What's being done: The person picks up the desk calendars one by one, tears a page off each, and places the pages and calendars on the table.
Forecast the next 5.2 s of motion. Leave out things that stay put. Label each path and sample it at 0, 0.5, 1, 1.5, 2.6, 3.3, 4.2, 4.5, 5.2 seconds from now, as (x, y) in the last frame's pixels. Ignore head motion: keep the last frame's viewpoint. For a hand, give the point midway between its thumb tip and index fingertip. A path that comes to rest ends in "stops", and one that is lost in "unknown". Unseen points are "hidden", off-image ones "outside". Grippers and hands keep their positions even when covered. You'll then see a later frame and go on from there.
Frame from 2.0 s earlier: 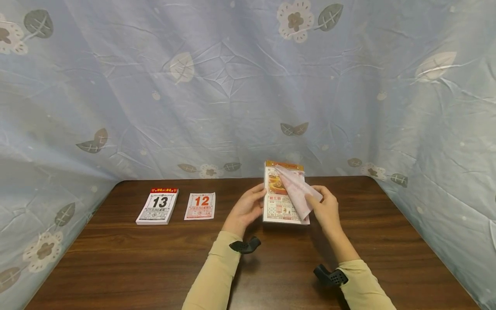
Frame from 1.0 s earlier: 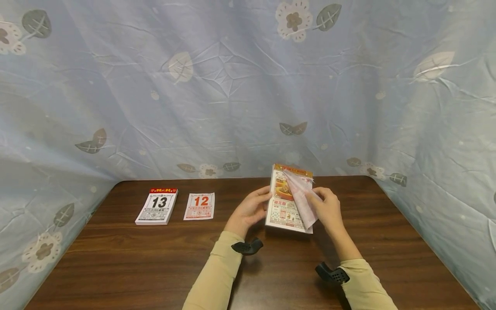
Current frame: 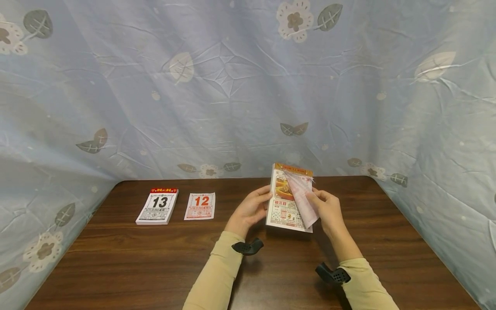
tear-off calendar with food photo: (291, 198) (287, 195) (287, 194) (286, 193) (283, 191) stops
calendar page with red 18: (303, 197) (303, 191) (304, 192) (305, 191) stops
left hand: (274, 189) (269, 187) (270, 187) (269, 186) (266, 184) stops
right hand: (306, 195) (308, 193) (311, 192) (311, 192) (313, 191) (314, 190) stops

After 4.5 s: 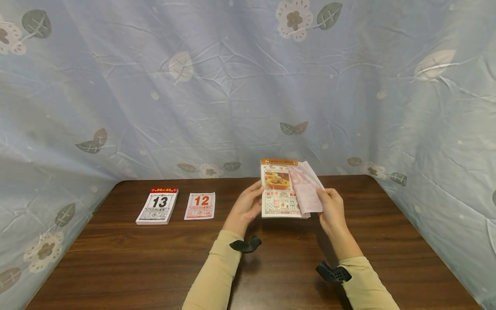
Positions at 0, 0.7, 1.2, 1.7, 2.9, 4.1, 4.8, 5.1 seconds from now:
calendar page with red 18: (307, 187) (308, 188) (308, 189) (309, 189) (310, 198) (311, 196) (314, 190) (315, 189)

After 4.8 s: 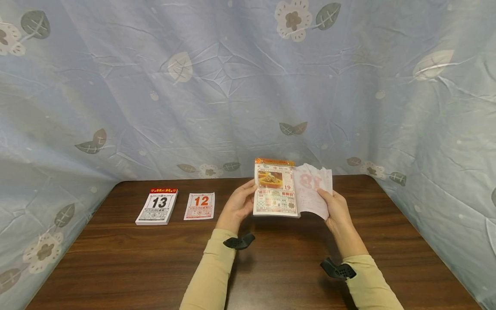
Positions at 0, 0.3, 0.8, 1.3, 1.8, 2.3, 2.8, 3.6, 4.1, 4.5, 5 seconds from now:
tear-off calendar with food photo: (276, 188) (274, 187) (271, 187) (268, 187) (265, 190) (264, 194) (264, 196) stops
calendar page with red 18: (313, 190) (315, 189) (317, 190) (318, 189) (320, 189) (325, 189) (330, 191) (333, 192) (333, 192) (320, 196) (318, 203)
left hand: (258, 181) (256, 181) (254, 181) (252, 181) (250, 184) (248, 186) (248, 189) stops
right hand: (317, 188) (319, 187) (323, 186) (323, 185) (325, 185) (330, 185) (336, 186) (339, 188) (339, 189) (326, 197) (316, 209)

